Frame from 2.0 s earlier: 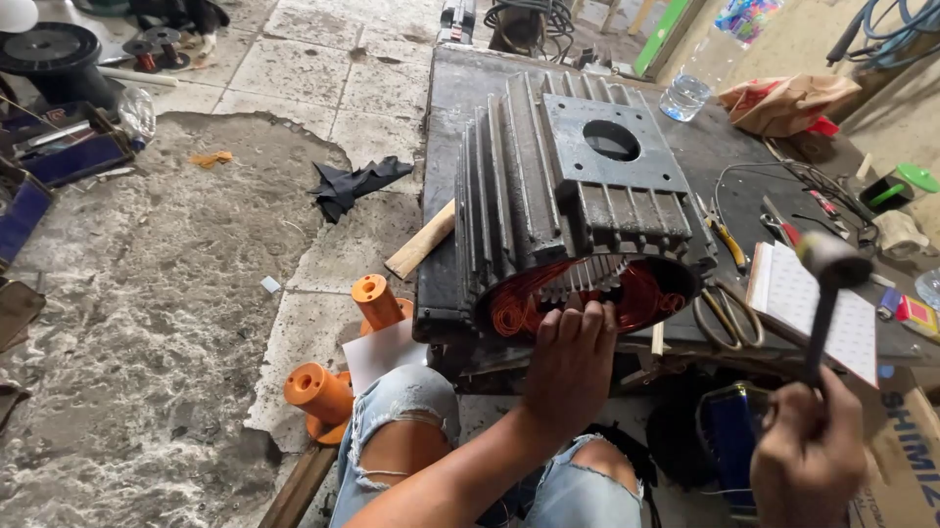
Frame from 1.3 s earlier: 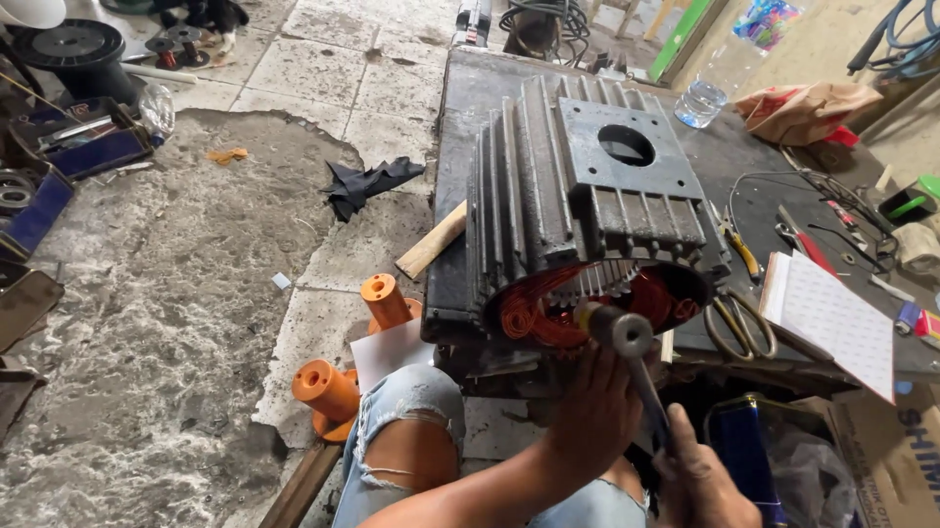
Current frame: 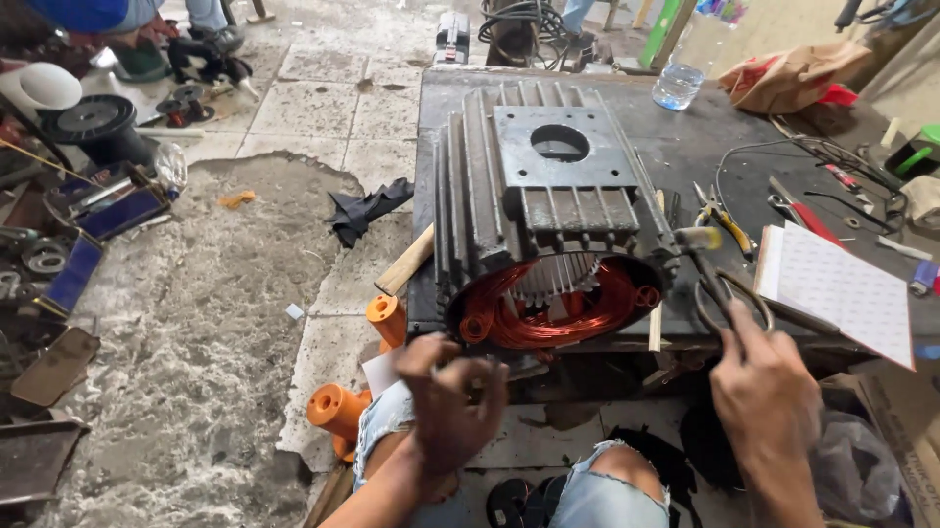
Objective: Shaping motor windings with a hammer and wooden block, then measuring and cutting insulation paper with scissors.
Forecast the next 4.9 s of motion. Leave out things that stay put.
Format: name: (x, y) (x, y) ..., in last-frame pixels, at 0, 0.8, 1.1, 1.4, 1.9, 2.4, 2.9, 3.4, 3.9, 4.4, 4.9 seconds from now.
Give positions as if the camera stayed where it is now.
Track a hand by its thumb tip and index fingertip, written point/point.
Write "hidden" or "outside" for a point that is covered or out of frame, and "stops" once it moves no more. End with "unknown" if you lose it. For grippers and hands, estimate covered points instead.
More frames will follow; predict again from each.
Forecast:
mallet with yellow tip and dark handle: (715, 289) (712, 292) (712, 292) (712, 292) (706, 284) (708, 304) (712, 331) stops
finned motor stator with copper windings: (546, 213) (546, 212) (554, 214) (566, 215) (564, 216) (560, 210) (628, 218) (610, 218) (604, 225) (592, 216) (592, 219)
left hand: (500, 365)/(480, 372) (462, 73)/(466, 75) (463, 85)/(464, 94) (465, 115)/(467, 172) (459, 120)/(458, 173) (466, 104)/(448, 164) (544, 215)/(523, 203) (536, 104)/(560, 108) (529, 158)/(510, 136) (576, 103)/(586, 98) (589, 88)/(610, 100)
right hand: (726, 335)/(735, 299) (678, 244)/(662, 194) (707, 232)/(671, 183) (815, 216)/(753, 166) (677, 268)/(681, 271) (710, 135)/(656, 160) (768, 111)/(738, 108) (688, 249)/(751, 223) (728, 195)/(744, 143) (573, 271)/(672, 228) (594, 264)/(666, 230)

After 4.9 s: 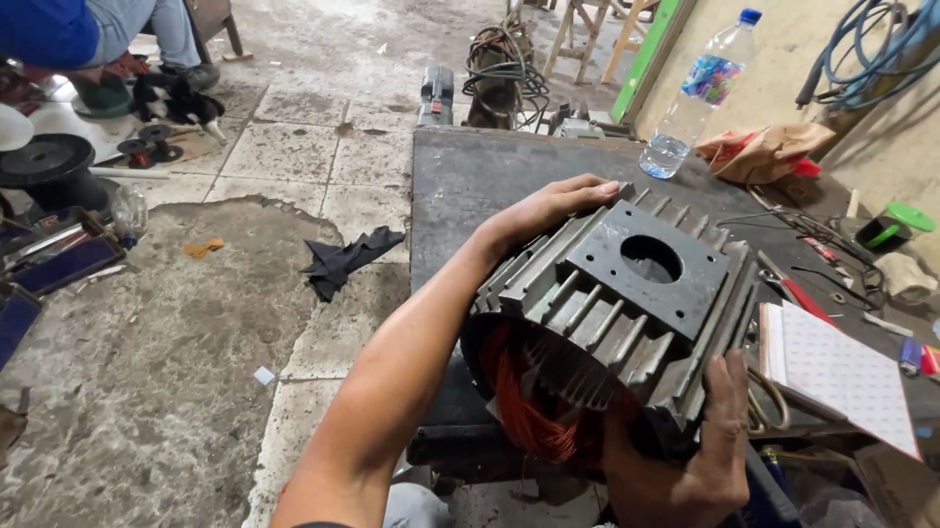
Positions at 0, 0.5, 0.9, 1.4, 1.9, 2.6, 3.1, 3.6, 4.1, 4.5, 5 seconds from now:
finned motor stator with copper windings: (614, 320) (600, 306) (628, 299) (643, 303) stops
left hand: (612, 190)/(625, 194) (581, 181)/(583, 179) (570, 192)/(556, 182) (567, 234)/(549, 210) (660, 510)/(692, 461) (616, 445)/(608, 431) (605, 452)/(577, 433) (622, 457)/(610, 433) (598, 459)/(562, 462) (590, 436)/(583, 415) (589, 435)/(586, 420)
right hand: (632, 388)/(717, 364) (634, 373)/(725, 332) (687, 359)/(753, 299) (696, 363)/(770, 306) (635, 473)/(641, 433) (624, 469)/(605, 421) (615, 469)/(601, 417) (623, 460)/(607, 422) (613, 455)/(605, 424) (607, 447)/(599, 406) (600, 451)/(597, 416)

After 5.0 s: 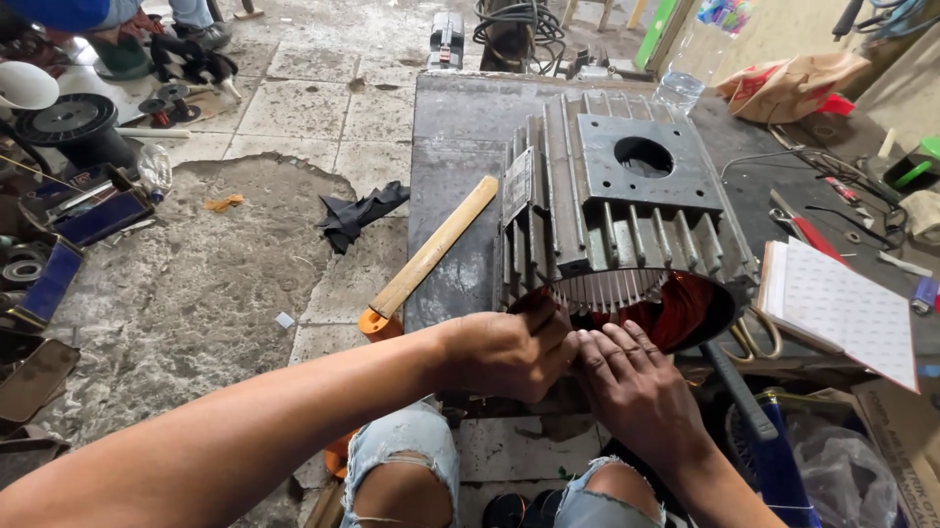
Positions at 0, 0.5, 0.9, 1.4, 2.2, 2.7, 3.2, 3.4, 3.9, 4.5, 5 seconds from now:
left hand: (564, 346)/(563, 335) (554, 338)/(558, 328) (548, 356)/(551, 325) (546, 349)/(552, 329) (512, 344)/(458, 272) (587, 324)/(495, 248) (574, 319)/(498, 247) (578, 323)/(498, 248) (572, 357)/(569, 349) (572, 334)/(563, 344) (574, 349)/(546, 345)
right hand: (581, 369)/(579, 336) (586, 369)/(580, 337) (569, 368)/(575, 333) (570, 355)/(579, 332) (656, 406)/(667, 396) (605, 390)/(612, 366) (591, 373)/(597, 347) (589, 382)/(599, 346) (602, 371)/(587, 342) (600, 351)/(601, 351) (588, 364)/(579, 333)

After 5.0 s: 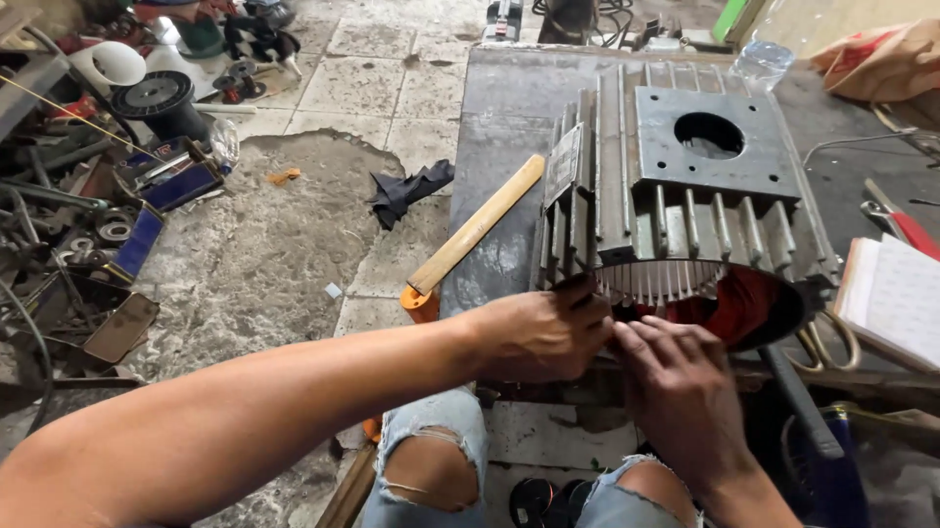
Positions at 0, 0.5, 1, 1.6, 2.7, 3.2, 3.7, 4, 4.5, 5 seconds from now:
mallet with yellow tip and dark handle: (775, 362) (775, 362) (775, 362) (775, 362) (775, 362) (775, 362) (775, 362) (777, 370) (893, 357) (814, 474)
left hand: (605, 340)/(575, 334) (590, 339)/(599, 321) (596, 325)/(594, 313) (593, 329)/(585, 343) (590, 295)/(531, 228) (595, 351)/(624, 335) (570, 360)/(610, 343) (631, 357)/(645, 331) (630, 359)/(648, 345) (621, 351)/(623, 347)
right hand: (621, 357)/(613, 323) (617, 358)/(612, 323) (608, 344)/(611, 318) (620, 351)/(616, 323) (615, 359)/(600, 314) (630, 362)/(617, 322) (769, 379)/(790, 357) (765, 387)/(793, 356) (853, 425)/(844, 415) outside/(835, 510)

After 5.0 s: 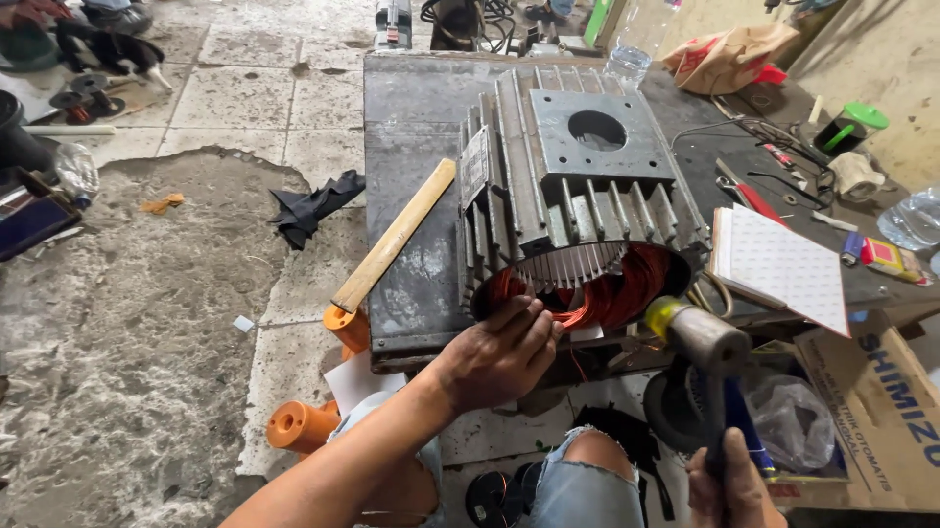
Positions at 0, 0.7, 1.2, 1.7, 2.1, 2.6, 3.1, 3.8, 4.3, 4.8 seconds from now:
mallet with yellow tip and dark handle: (714, 411) (671, 385) (635, 353) (634, 353) (671, 367) (665, 352) (648, 356) (631, 355) (650, 370) (651, 409)
left hand: (549, 336)/(550, 332) (534, 341)/(542, 322) (533, 338)/(545, 323) (530, 333)/(544, 316) (538, 328)/(550, 316) (536, 325)/(548, 315) (536, 331)/(546, 314) (536, 334)/(545, 322) (538, 333)/(549, 320) (557, 334)/(461, 270)
right hand: (701, 480)/(733, 437) (693, 444)/(696, 396) (678, 431)/(662, 360) (678, 423)/(666, 364) (683, 454)/(686, 384) (707, 435)/(699, 363) (693, 432)/(683, 377) (671, 433)/(667, 369) (671, 451)/(680, 396) (645, 472)/(662, 427)

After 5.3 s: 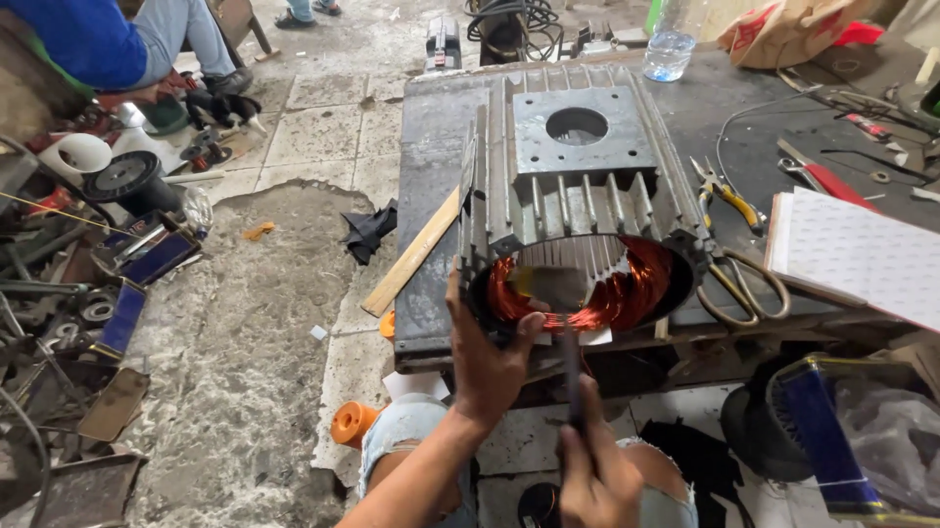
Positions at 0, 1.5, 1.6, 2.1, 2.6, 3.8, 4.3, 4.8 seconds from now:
mallet with yellow tip and dark handle: (571, 367) (649, 385) (647, 382) (620, 360) (647, 357) (712, 382) (605, 377) (771, 299)
left hand: (540, 313)/(462, 265) (501, 323)/(526, 316) (497, 321)/(525, 311) (505, 325)/(529, 306) (510, 321)/(524, 310) (543, 382)/(576, 341) (542, 367)/(587, 352) (523, 350)/(551, 319)
right hand: (572, 430)/(595, 381) (675, 465)/(684, 413) (672, 460)/(679, 411) (685, 449)/(668, 378) (730, 461)/(692, 366) (667, 451)/(681, 416) (577, 445)/(578, 406) (771, 359)/(791, 315)

